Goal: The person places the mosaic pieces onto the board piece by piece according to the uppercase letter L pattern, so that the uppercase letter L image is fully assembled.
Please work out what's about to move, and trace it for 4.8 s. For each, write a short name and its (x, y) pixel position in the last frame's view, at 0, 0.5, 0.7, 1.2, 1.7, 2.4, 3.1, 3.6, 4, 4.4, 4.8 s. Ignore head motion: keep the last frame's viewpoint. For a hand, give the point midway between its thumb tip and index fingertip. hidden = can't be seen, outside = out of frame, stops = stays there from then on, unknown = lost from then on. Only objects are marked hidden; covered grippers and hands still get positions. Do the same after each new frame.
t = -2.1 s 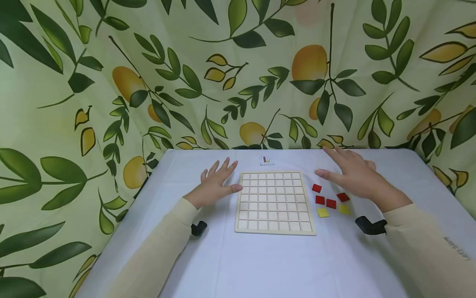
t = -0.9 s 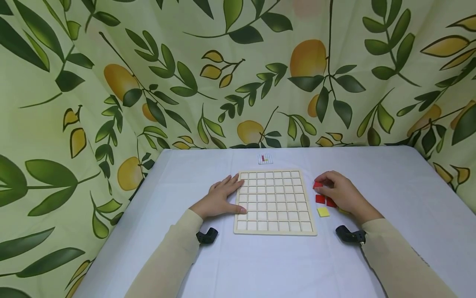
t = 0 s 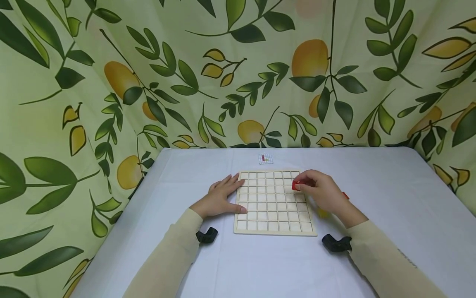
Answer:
red square tile: (296, 185) (273, 179) (267, 177) (261, 182) stops
right hand: (299, 185) (277, 179) (271, 177) (266, 179) (265, 182) (267, 165) (307, 154) (329, 159) (333, 169) (325, 188) (323, 199)

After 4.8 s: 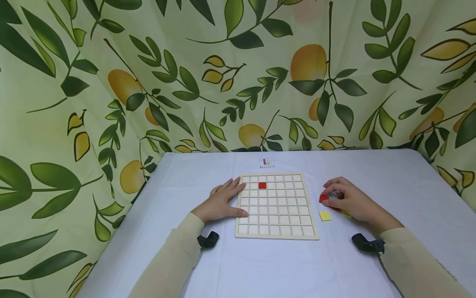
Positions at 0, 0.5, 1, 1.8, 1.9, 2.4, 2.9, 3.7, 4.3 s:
red square tile: (324, 199) (325, 197) (320, 192) (295, 197) (293, 196) (275, 184) (264, 191) stops
right hand: (325, 201) (326, 200) (323, 194) (299, 197) (296, 196) (279, 184) (267, 189) (265, 195) (260, 190)

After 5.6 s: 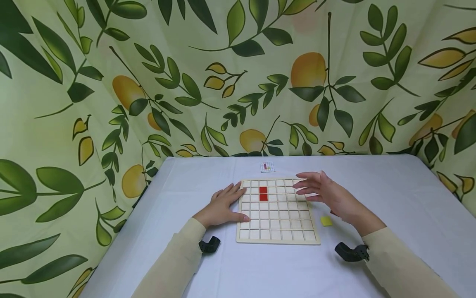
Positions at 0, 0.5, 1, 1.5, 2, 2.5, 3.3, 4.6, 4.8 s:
red square tile: (345, 204) (345, 204) (345, 204) (345, 204) (344, 203) (345, 199) (332, 199) (274, 207) (268, 206)
right hand: (310, 175) (335, 177) (349, 180) (346, 199) (345, 204) (348, 200) (334, 200) (277, 207) (272, 206)

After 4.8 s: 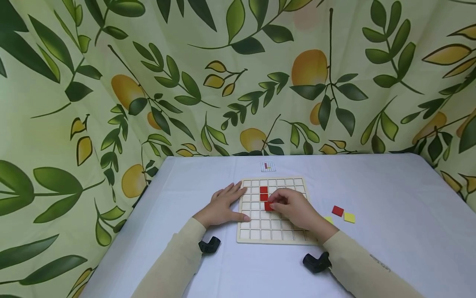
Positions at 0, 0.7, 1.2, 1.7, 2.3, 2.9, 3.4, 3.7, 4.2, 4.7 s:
red square tile: (338, 211) (338, 211) (338, 211) (338, 211) (338, 211) (338, 211) (338, 211) (337, 210) (336, 204) (324, 205)
right hand: (272, 206) (267, 206) (264, 203) (282, 185) (316, 179) (345, 181) (337, 208) (338, 212) (335, 207) (325, 206)

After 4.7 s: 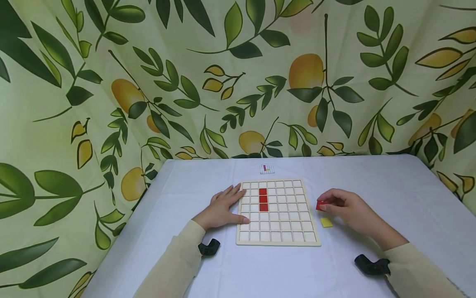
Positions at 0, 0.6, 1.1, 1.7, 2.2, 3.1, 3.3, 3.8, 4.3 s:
red square tile: (322, 205) (295, 218) (267, 215) stops
right hand: (323, 207) (295, 219) (270, 216) (265, 219) (264, 211) (316, 185) (328, 184) (324, 203) (327, 224)

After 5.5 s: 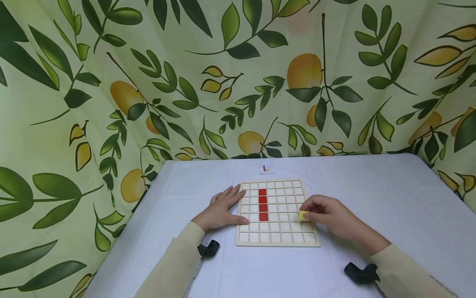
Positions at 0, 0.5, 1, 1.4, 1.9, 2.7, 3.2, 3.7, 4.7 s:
yellow square tile: (304, 215) (285, 215) (273, 216) stops
right hand: (305, 215) (288, 215) (276, 216) (276, 218) (273, 215) (299, 184) (327, 185) (347, 189) (350, 220)

